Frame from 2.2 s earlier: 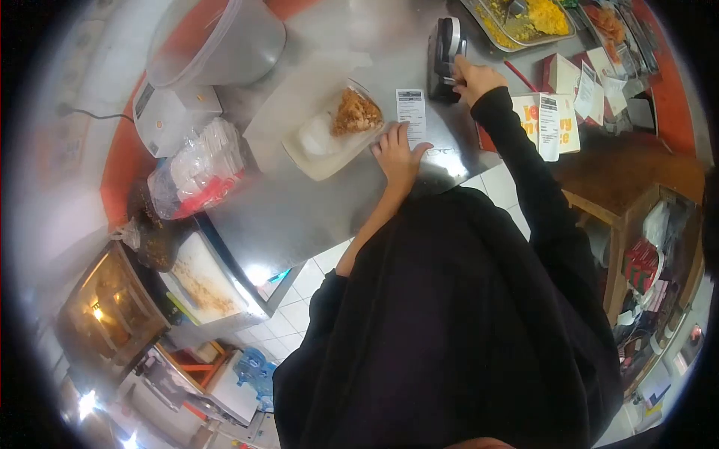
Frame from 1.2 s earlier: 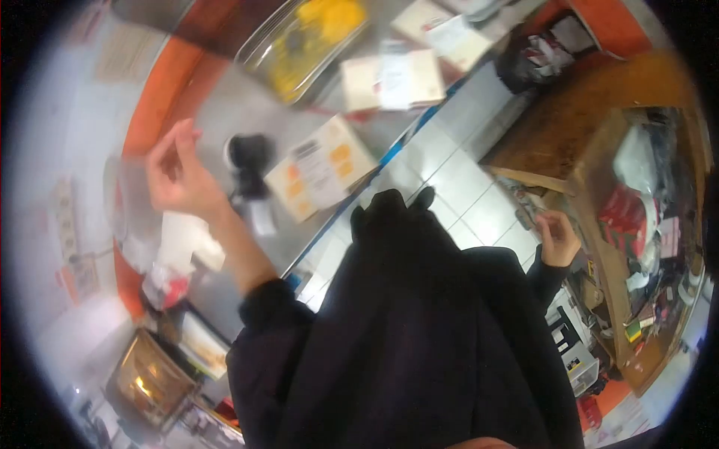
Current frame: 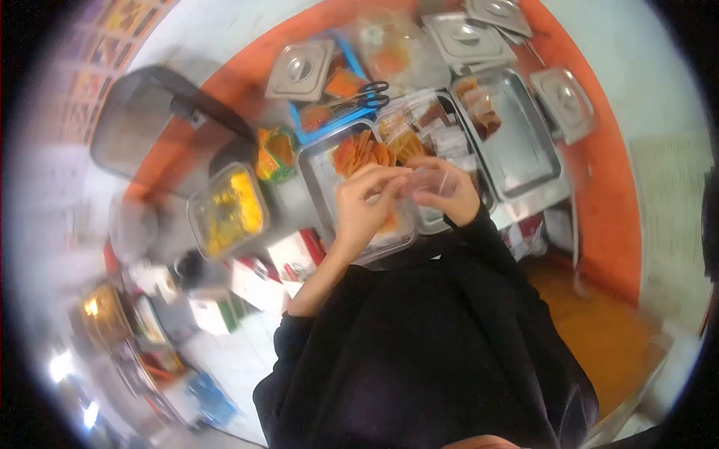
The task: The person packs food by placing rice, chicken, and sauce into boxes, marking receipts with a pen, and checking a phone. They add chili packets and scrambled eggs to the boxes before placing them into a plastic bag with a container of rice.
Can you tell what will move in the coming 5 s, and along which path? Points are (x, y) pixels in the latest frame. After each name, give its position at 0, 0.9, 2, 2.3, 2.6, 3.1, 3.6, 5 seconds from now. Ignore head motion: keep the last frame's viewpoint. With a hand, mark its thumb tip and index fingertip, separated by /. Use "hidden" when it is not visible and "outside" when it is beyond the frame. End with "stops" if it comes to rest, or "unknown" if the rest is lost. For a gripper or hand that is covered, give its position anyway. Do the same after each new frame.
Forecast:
small clear zip bag: (420, 182) (483, 142) (493, 67) (483, 49) (429, 61) (413, 99) (420, 93) (427, 86)
small steel pan lid: (498, 13) (498, 13) (498, 13) (498, 13) (498, 13) (487, 10) (564, 99) (564, 99)
black-handled spoon: hidden (557, 21) hidden hidden hidden hidden (502, 9) (496, 8)
left hand: (400, 181)/(403, 169) (488, 142)/(483, 150) (485, 90)/(474, 69) (488, 64)/(476, 53) (460, 62)/(437, 53) (431, 94)/(408, 85) (435, 93)/(410, 84) (439, 81)/(415, 75)
right hand: (418, 198)/(410, 165) (486, 146)/(487, 145) (487, 83)/(477, 63) (493, 59)/(480, 46) outside (495, 20)/(490, 12) (510, 21)/(510, 17) (503, 18)/(500, 18)

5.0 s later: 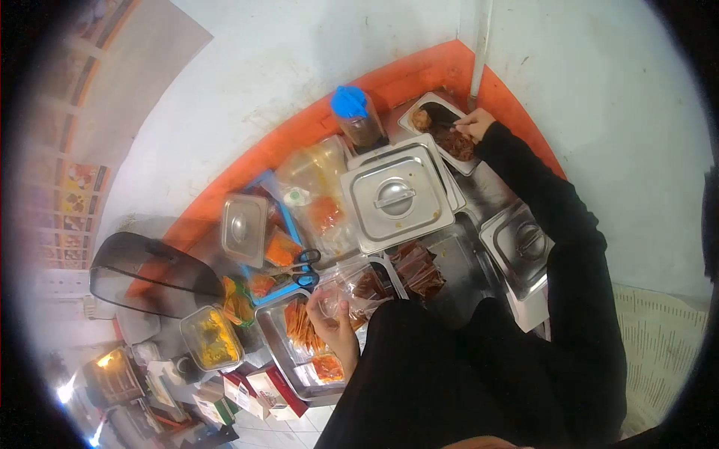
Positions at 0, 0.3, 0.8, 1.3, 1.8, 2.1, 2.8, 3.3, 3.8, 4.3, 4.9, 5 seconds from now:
small clear zip bag: (330, 304) (320, 305) (400, 80) (436, 69) (424, 72) (421, 71) (409, 76) (409, 78) (406, 77) (437, 76) (467, 88) (473, 88)
black-handled spoon: (443, 121) (448, 122) (484, 69) (465, 58) (459, 53) (454, 49) (446, 42) (426, 67) (454, 110) (466, 137) stops
left hand: (341, 300)/(319, 292) (333, 305)/(308, 295) (419, 81)/(393, 66) (452, 79)/(421, 60) (442, 76)/(411, 54) (441, 78)/(409, 55) (430, 82)/(395, 60) (428, 85)/(387, 63) (426, 86)/(390, 67) (441, 85)/(408, 66) (416, 93)/(406, 72) (422, 94)/(423, 74)
right hand: (455, 128)/(453, 127) (459, 126)/(455, 131) (508, 79)/(502, 77) (498, 71)/(487, 62) (505, 65)/(483, 55) (500, 58)/(481, 49) (485, 58)/(475, 51) (481, 69)/(464, 61) (472, 116)/(472, 109) (439, 89)/(447, 82) (477, 77)/(477, 72) (481, 77)/(481, 72)

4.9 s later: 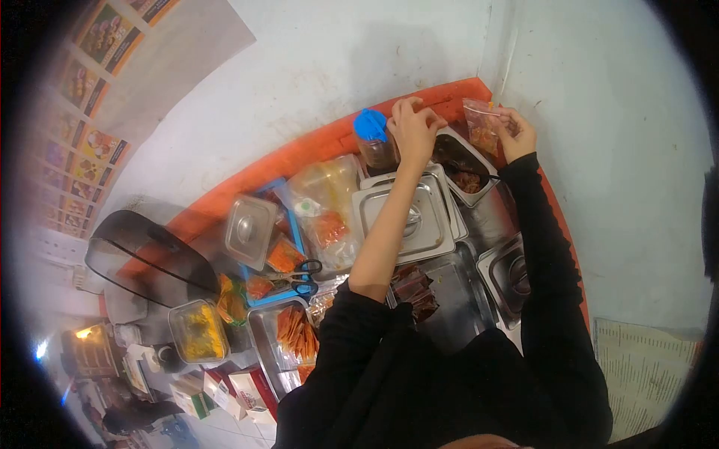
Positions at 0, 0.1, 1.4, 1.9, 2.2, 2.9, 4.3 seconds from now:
small clear zip bag: (482, 126) (487, 126) (463, 141) (452, 152) (413, 162) (287, 363) (152, 370)
small steel pan lid: (508, 278) (508, 278) (508, 278) (508, 278) (508, 278) (443, 167) hidden
left hand: (435, 125)/(428, 104) (439, 127)/(443, 108) (454, 123)/(449, 117) (444, 138)/(439, 135) (407, 156)/(398, 155) (279, 368)/(273, 373) outside
right hand: (492, 116)/(492, 112) (496, 117)/(496, 112) (478, 126)/(475, 122) (457, 133)/(460, 132) (430, 155)/(437, 148) (456, 163)/(460, 156) (139, 364)/(140, 362)

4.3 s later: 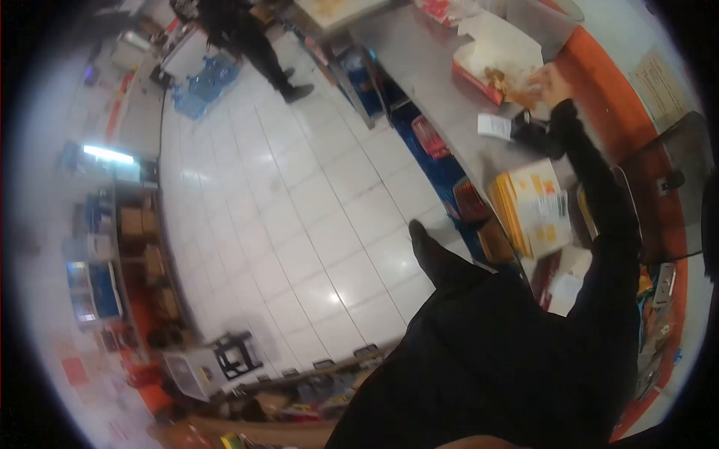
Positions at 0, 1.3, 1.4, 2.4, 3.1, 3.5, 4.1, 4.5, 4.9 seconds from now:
small clear zip bag: (524, 92) (470, 75) stops
green chili packet: hidden hidden (533, 33) hidden (490, 61) hidden hidden hidden hidden

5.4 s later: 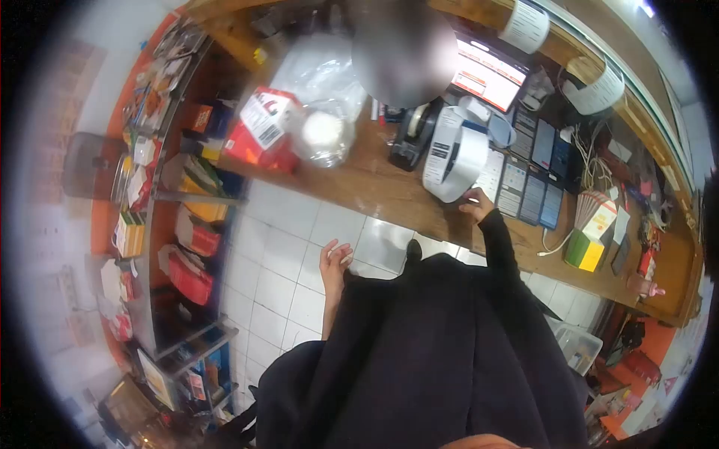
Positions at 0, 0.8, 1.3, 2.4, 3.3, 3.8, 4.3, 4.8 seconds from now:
metal serving spoon: hidden hidden (104, 208) (121, 151) (120, 197) (99, 215) (114, 272) (99, 247)
scoop of scrambled egg: hidden hidden hidden hidden (129, 193) (104, 209) (122, 269) (125, 274)
left hand: (338, 250)/(335, 241) (180, 325)/(178, 321) (130, 296)/(127, 292) (116, 205)/(117, 207) (118, 207)/(118, 207) (110, 258)/(112, 255) (130, 296)/(129, 295) (128, 296)/(127, 296)
right hand: (466, 204)/(468, 195) (162, 243)/(165, 238) (107, 191)/(108, 190) (128, 161)/(129, 155) (123, 192)/(126, 193) (102, 212)/(102, 212) (117, 270)/(115, 266) (102, 249)/(103, 247)

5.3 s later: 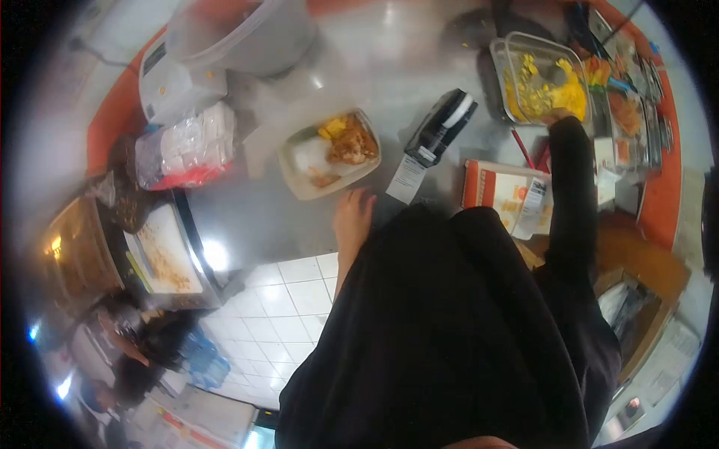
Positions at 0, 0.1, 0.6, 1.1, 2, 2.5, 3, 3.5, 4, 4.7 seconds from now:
red pen: (521, 147) (521, 147) (534, 139) (451, 208) (431, 208) (440, 209) (423, 208) (434, 206) (453, 206) (428, 212)
left hand: (373, 199)/(367, 189) (388, 194)/(379, 183) (404, 191)/(397, 194) (398, 197)/(392, 193) (391, 202)/(400, 197) (386, 214)/(397, 201) stops
right hand: (538, 119)/(546, 117) (531, 138)/(542, 134) (534, 146)/(532, 137) (438, 196)/(436, 195) (426, 186)/(427, 187) (425, 189)/(428, 190) (411, 189)/(414, 189) (421, 186)/(425, 188) (434, 188)/(435, 189) (417, 190)/(420, 190)

